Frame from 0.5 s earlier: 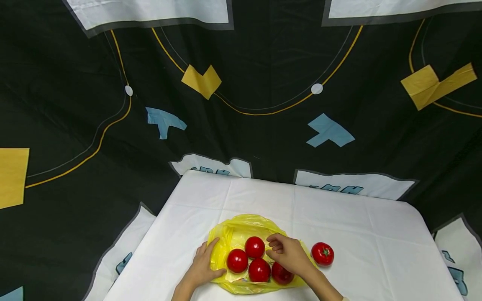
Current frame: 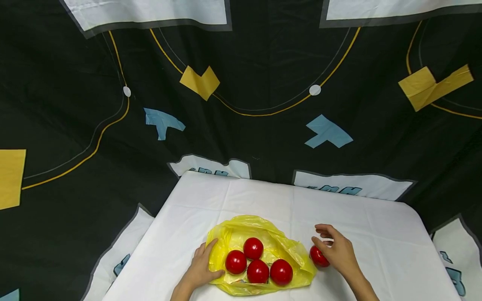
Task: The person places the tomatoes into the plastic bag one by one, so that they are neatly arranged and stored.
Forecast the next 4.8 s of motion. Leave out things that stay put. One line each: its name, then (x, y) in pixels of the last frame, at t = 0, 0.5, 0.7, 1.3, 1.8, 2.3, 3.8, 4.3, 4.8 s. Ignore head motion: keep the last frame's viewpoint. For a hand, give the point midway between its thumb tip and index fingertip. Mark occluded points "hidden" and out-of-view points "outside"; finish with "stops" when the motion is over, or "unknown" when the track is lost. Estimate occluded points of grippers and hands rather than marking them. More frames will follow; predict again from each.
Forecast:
red tomato with green stem: (320, 256) (320, 256) (320, 256) (321, 256) (321, 257) (323, 259) (322, 254) (321, 252) (310, 248)
right hand: (306, 231) (326, 243) (322, 245) (312, 251) (312, 254) (314, 256) (313, 250) (312, 247) (301, 244)

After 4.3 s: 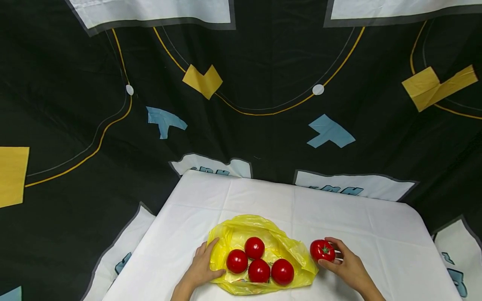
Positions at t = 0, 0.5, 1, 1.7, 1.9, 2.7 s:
red tomato with green stem: (322, 252) (312, 247) (287, 249) (274, 251) (273, 249) hidden
right hand: (313, 247) (303, 243) (279, 246) (266, 247) (266, 246) unknown

